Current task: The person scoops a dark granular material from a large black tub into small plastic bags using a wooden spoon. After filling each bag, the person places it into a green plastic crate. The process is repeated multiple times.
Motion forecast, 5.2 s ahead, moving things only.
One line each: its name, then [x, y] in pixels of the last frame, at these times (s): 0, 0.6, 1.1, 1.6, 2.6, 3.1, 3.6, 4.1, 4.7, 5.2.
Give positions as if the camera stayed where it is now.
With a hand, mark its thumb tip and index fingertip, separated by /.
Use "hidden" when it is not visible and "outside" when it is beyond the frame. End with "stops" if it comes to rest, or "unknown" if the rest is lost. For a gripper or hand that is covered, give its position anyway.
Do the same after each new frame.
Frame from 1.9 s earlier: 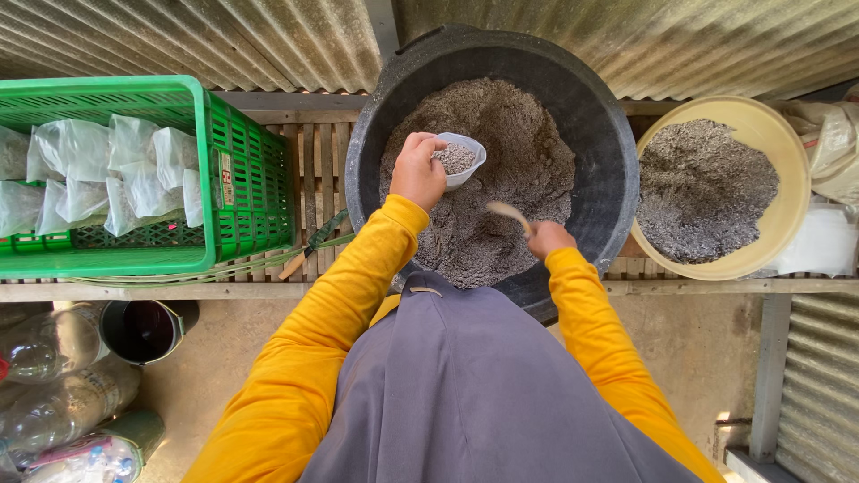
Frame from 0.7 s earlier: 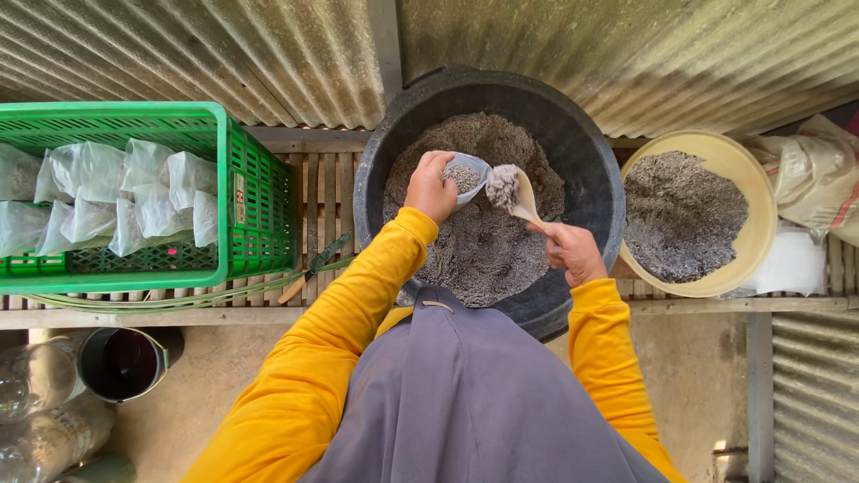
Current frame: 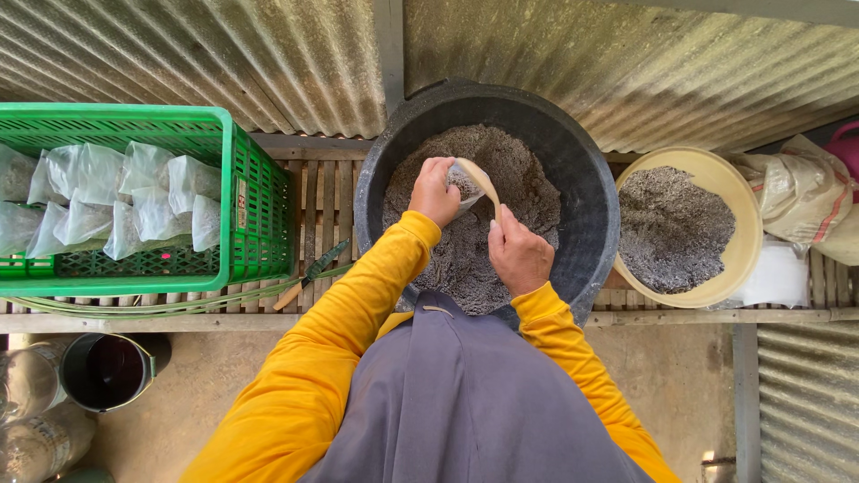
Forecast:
wooden spoon: [483, 184] [475, 245] [483, 254] [492, 239] [468, 272] [514, 210] [486, 182] [508, 281] [520, 282] [520, 282]
small clear plastic bag: [464, 186] [469, 188] [466, 182] [468, 182] [469, 184] [469, 183] [469, 189] [470, 183] [465, 196] [491, 158]
left hand: [450, 184]/[453, 160] [451, 186]/[457, 169] [445, 182]/[455, 167] [449, 182]/[459, 170] [452, 184]/[460, 170] [454, 185]/[459, 167] [455, 185]/[459, 166] [455, 189]/[463, 178] [441, 191]/[444, 183] [468, 145]/[468, 140]
right hand: [495, 222]/[503, 203] [488, 264]/[489, 259] [499, 268]/[496, 273] [503, 258]/[506, 258] [482, 280]/[484, 283] [544, 241]/[529, 239] [500, 221]/[510, 200] [503, 291]/[520, 284] [493, 188]/[497, 182] [530, 154]/[534, 150]

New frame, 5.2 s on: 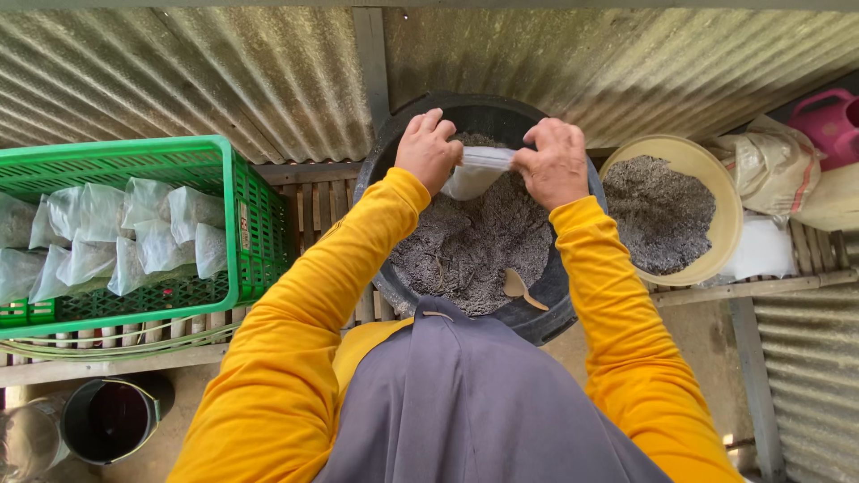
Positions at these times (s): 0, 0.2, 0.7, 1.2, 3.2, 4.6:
small clear plastic bag: [478, 170] [480, 172] [478, 199] [462, 212] [60, 213] [112, 256]
left hand: [455, 160]/[454, 155] [454, 152]/[454, 145] [465, 186]/[460, 184] [446, 203]/[446, 198] outside [74, 274]/[69, 276]
right hand: [515, 163]/[518, 159] [517, 160]/[518, 156] [506, 193]/[513, 187] [487, 207]/[487, 203] outside [57, 239]/[56, 235]

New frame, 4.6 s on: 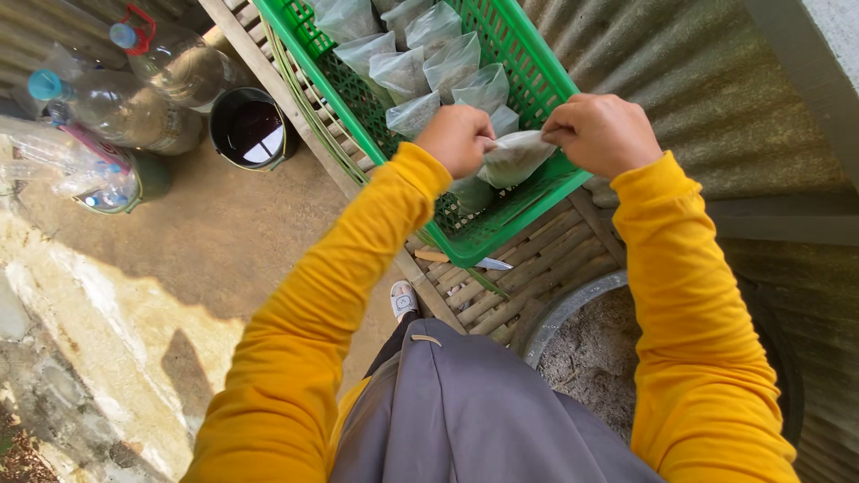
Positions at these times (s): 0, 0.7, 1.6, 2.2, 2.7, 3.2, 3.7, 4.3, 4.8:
small clear plastic bag: [515, 157] [431, 189] [423, 180] [455, 158] [455, 158] [455, 158] [455, 158] hidden hidden
left hand: [491, 145]/[487, 141] [416, 148]/[417, 148] [406, 138]/[406, 134] [435, 143]/[426, 93] [562, 185]/[558, 134] [646, 375]/[673, 336] [642, 470]/[683, 449] outside outside
right hand: [546, 137]/[547, 131] [451, 194]/[453, 188] [436, 184]/[439, 181] [443, 166]/[461, 150] [610, 208]/[665, 195] [671, 390]/[714, 398] outside outside outside

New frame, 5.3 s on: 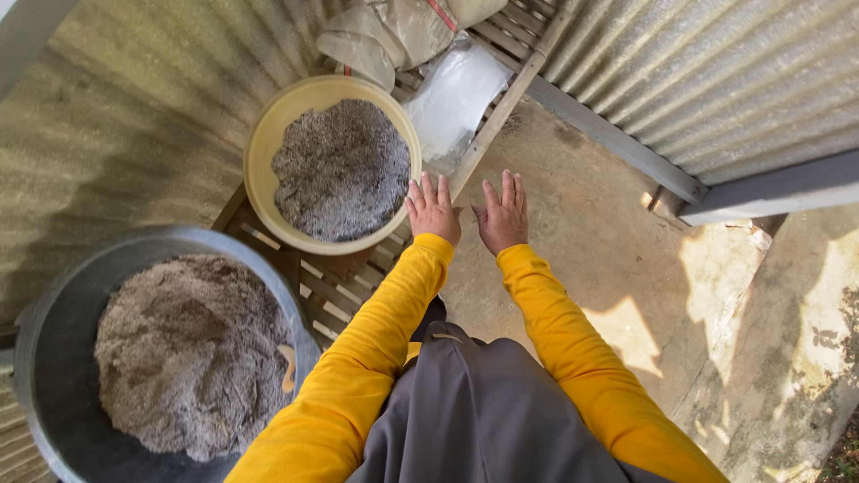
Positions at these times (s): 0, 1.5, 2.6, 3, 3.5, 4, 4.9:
small clear plastic bag: hidden [481, 56] [478, 65] [464, 70] [335, 151] [269, 307] [238, 348]
left hand: [457, 210]/[439, 176] [461, 130]/[451, 132] [467, 83]/[466, 85] [431, 92]/[428, 86] [366, 190]/[365, 190] [244, 326]/[247, 324] [227, 365]/[216, 355]
right hand: [475, 207]/[486, 181] [473, 110]/[467, 91] [503, 62]/[498, 63] [469, 68]/[458, 71] [356, 159]/[360, 167] [243, 328]/[238, 326] [206, 353]/[200, 353]

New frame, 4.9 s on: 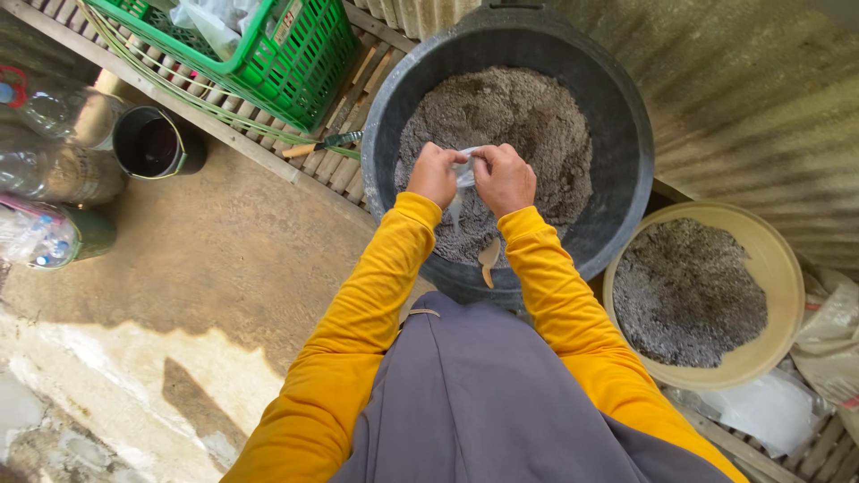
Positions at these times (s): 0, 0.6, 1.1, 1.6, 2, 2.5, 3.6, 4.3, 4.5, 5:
wooden spoon: [489, 259] [489, 259] [489, 259] [489, 259] [489, 259] [471, 239] [556, 79] [535, 150] [528, 172] [514, 207]
small clear plastic bag: [463, 174] [463, 148] [467, 148] [478, 153] [484, 153] [478, 143] [478, 138] [495, 143] [498, 146] [489, 155]
left hand: [449, 169]/[461, 158] [450, 140]/[457, 132] [453, 138]/[458, 124] [456, 147]/[468, 140] [468, 161]/[480, 153] [455, 144]/[465, 129] [455, 140]/[464, 129] [471, 144]/[480, 132] [472, 145]/[479, 133] [464, 154]/[470, 146]
right hand: [475, 160]/[474, 153] [480, 153]/[475, 148] [473, 158]/[474, 153] [484, 159]/[486, 149] [482, 178]/[477, 153] [473, 242]/[487, 243] [559, 100]/[562, 100] [529, 192]/[522, 172] [533, 191]/[534, 178] [521, 223]/[523, 218]

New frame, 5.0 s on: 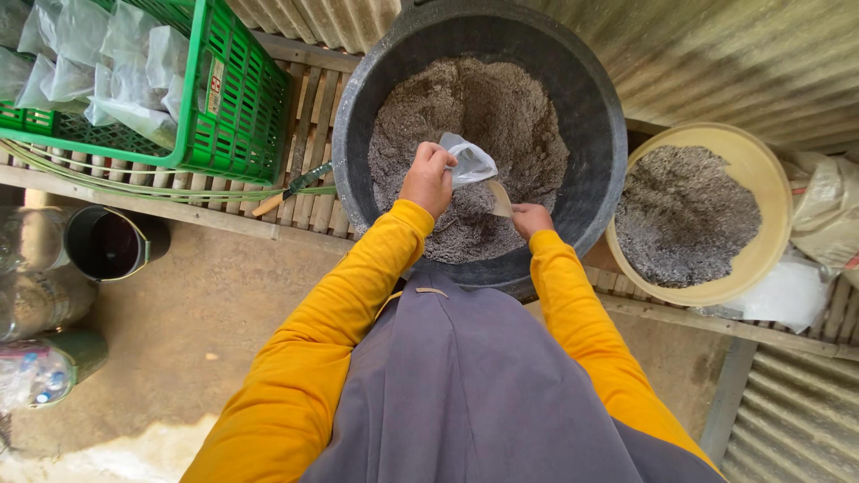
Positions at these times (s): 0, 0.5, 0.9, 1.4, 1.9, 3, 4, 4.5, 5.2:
wooden spoon: [501, 200] [535, 177] [502, 165] [530, 168] [504, 200] [485, 170] [529, 177] [507, 193] [524, 168]
small clear plastic bag: [468, 162] [484, 165] [486, 169] [479, 165] [460, 165] [481, 170] [460, 174] [459, 176] [485, 172]
left hand: [447, 172]/[452, 163] [469, 175]/[471, 156] [483, 180]/[482, 147] [464, 173]/[461, 158] [441, 172]/[445, 158] [464, 174]/[464, 161] [439, 180]/[445, 173] [439, 180]/[443, 171] [473, 176]/[476, 160]
right hand: [511, 212]/[510, 205] [563, 205]/[557, 191] [519, 201]/[526, 173] [546, 191]/[553, 182] [509, 216]/[511, 209] [503, 213]/[511, 186] [537, 202]/[543, 188] [517, 212]/[516, 204] [528, 210]/[531, 187]

